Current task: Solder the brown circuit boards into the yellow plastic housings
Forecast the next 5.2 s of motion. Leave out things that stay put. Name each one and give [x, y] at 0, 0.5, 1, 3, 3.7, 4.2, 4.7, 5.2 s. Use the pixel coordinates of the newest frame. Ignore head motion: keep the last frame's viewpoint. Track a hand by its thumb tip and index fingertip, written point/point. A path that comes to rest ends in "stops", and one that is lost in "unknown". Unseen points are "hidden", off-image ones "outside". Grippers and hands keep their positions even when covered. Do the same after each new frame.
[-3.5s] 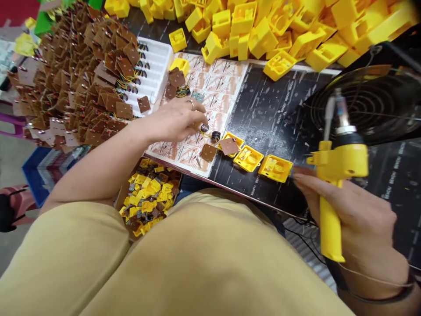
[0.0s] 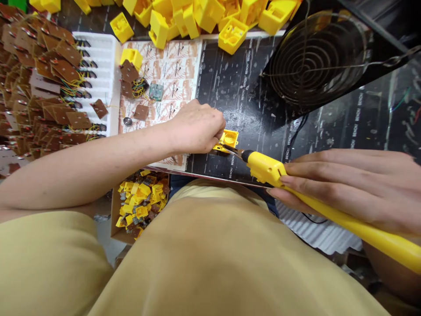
yellow soldering gun: [286, 182] [316, 173] [302, 176] hidden [237, 88] [221, 118] [248, 97] [244, 105]
yellow plastic housing: [233, 36] [233, 36] [233, 36] [229, 59] [210, 114] [213, 130] [229, 119] [227, 121]
brown and green circuit board with wires: hidden hidden hidden hidden [163, 147] [171, 137] [183, 145] [183, 146]
left hand: [215, 136]/[213, 141] [215, 137]/[213, 143] [214, 133]/[213, 135] [223, 74]/[227, 57] [166, 151]/[164, 133] [155, 118]/[166, 119] [181, 115]/[190, 115] [168, 124]/[171, 124]
right hand: [277, 200]/[290, 198] [299, 181]/[313, 177] [289, 181]/[292, 159] unknown

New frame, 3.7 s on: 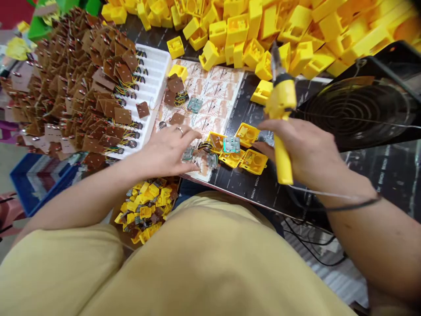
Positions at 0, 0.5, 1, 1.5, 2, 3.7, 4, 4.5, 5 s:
yellow soldering gun: [281, 118] [256, 140] [287, 127] [283, 134] [269, 132] [352, 209] [323, 201] [338, 201] [353, 200]
yellow plastic housing: [247, 134] [243, 149] [262, 142] [260, 144] [252, 142] [260, 144] stops
brown and green circuit board with wires: [189, 154] [205, 147] [212, 156] stops
left hand: [196, 159]/[195, 142] [205, 130]/[208, 131] [222, 131]/[227, 131] [207, 135]/[206, 136] [227, 125]/[231, 127] [243, 138]/[243, 139] [242, 138]/[241, 139] [243, 139]/[242, 140] [251, 136]/[244, 139]
right hand: [253, 146]/[256, 131] [250, 150]/[237, 141] [258, 151]/[261, 136] [256, 152]/[256, 136] [249, 152]/[250, 136] [313, 206]/[363, 180] [291, 197]/[308, 197] unknown

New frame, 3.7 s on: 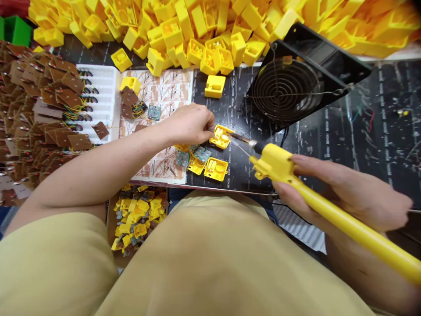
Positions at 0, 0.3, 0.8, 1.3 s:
yellow soldering gun: [293, 179] [273, 178] [285, 174] [297, 169]
right hand: [271, 183]/[290, 153] [252, 180]/[259, 177] unknown

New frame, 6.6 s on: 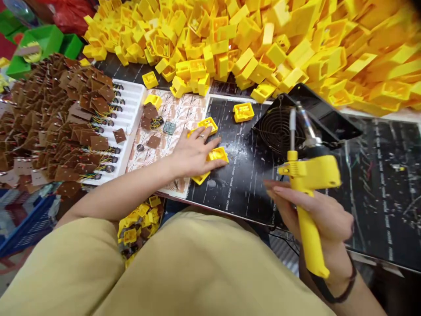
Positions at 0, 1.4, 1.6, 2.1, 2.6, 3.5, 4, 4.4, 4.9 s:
yellow soldering gun: hidden [210, 155] [216, 149] [244, 164] [240, 175] [247, 174] [213, 118] [223, 127] [237, 131]
yellow plastic housing: [218, 156] [200, 163] [204, 166] [230, 169] [230, 182] [243, 188] [250, 186] stops
yellow plastic housing: [201, 176] [176, 178] [184, 175] [212, 171] [232, 181] stops
yellow plastic housing: hidden hidden hidden hidden [185, 175] [212, 177] stops
yellow plastic housing: [208, 126] [187, 146] [187, 146] [187, 146] [187, 146] [185, 155] [193, 180] stops
yellow plastic housing: hidden [206, 132] [206, 132] [206, 132] [206, 132] [206, 132] [205, 131] [216, 144] [228, 145]
yellow plastic housing: hidden [204, 102] [204, 102] [204, 102] [204, 102] [204, 102] [204, 102] [205, 101] [205, 145]
left hand: [223, 159]/[216, 139] [178, 184]/[181, 168] [188, 180]/[189, 162] [222, 183]/[213, 161] [191, 190]/[195, 166] [192, 161]/[188, 144] [196, 190]/[192, 162] [200, 109]/[205, 99] [208, 140]/[211, 129]

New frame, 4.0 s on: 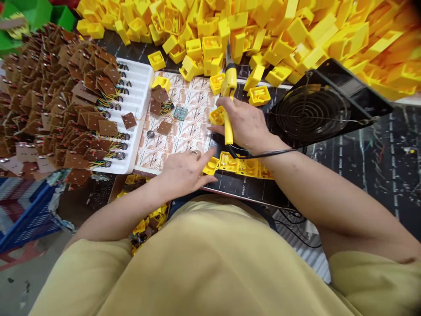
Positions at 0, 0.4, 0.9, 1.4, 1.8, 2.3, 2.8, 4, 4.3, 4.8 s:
yellow soldering gun: [228, 101] [240, 110] [255, 114] [274, 123] [304, 121] [268, 128] [255, 126] [268, 143] [264, 152] [259, 152]
yellow plastic housing: [218, 116] [230, 130] [243, 130] [257, 139] [260, 139] [256, 140] hidden hidden hidden [266, 147]
yellow plastic housing: [217, 83] [219, 83] [221, 130] [239, 134] [239, 134] [239, 134] [240, 134] [245, 146] stops
yellow plastic housing: [259, 96] [259, 96] [259, 96] [259, 96] [258, 94] [219, 119] [219, 119] [228, 148] [228, 145] [225, 140]
yellow plastic housing: hidden hidden hidden hidden hidden [198, 132] [197, 121] [207, 138] [210, 142] [206, 139]
brown and green circuit board with wires: [129, 120] [129, 120] [129, 120] [129, 120] [129, 120] [129, 120] [129, 120] [129, 120] [129, 120] [146, 131]
left hand: [211, 176]/[206, 149] [213, 93]/[217, 83] [223, 125]/[225, 114] [246, 114]/[231, 114] [249, 108]/[263, 91] [207, 124]/[209, 105] [195, 128]/[206, 113] [235, 165]/[232, 137] [226, 178]/[235, 152] [145, 122]/[133, 119]
right hand: [214, 127]/[217, 107] [223, 137]/[228, 114] [242, 138]/[239, 119] [252, 144]/[253, 125] [270, 144]/[274, 125] [249, 147]/[248, 129] [239, 143]/[237, 126] [251, 164]/[248, 141] [247, 178]/[246, 151] unknown

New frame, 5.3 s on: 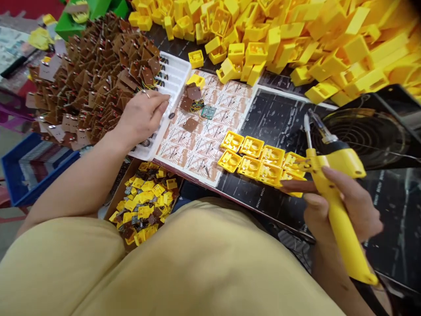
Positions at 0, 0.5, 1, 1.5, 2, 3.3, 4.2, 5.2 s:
yellow soldering gun: [286, 165] [281, 163] [245, 131] [243, 132] [329, 151] [299, 173] hidden [281, 175]
brown and green circuit board with wires: [190, 138] [203, 151] [202, 142] [206, 143] hidden hidden [218, 139] hidden
left hand: [172, 106]/[177, 102] [208, 145]/[213, 148] [207, 146]/[215, 143] [213, 148]/[218, 147] [220, 135]/[221, 135] [222, 137]/[224, 139] [225, 128]/[227, 129] [220, 143]/[221, 144]

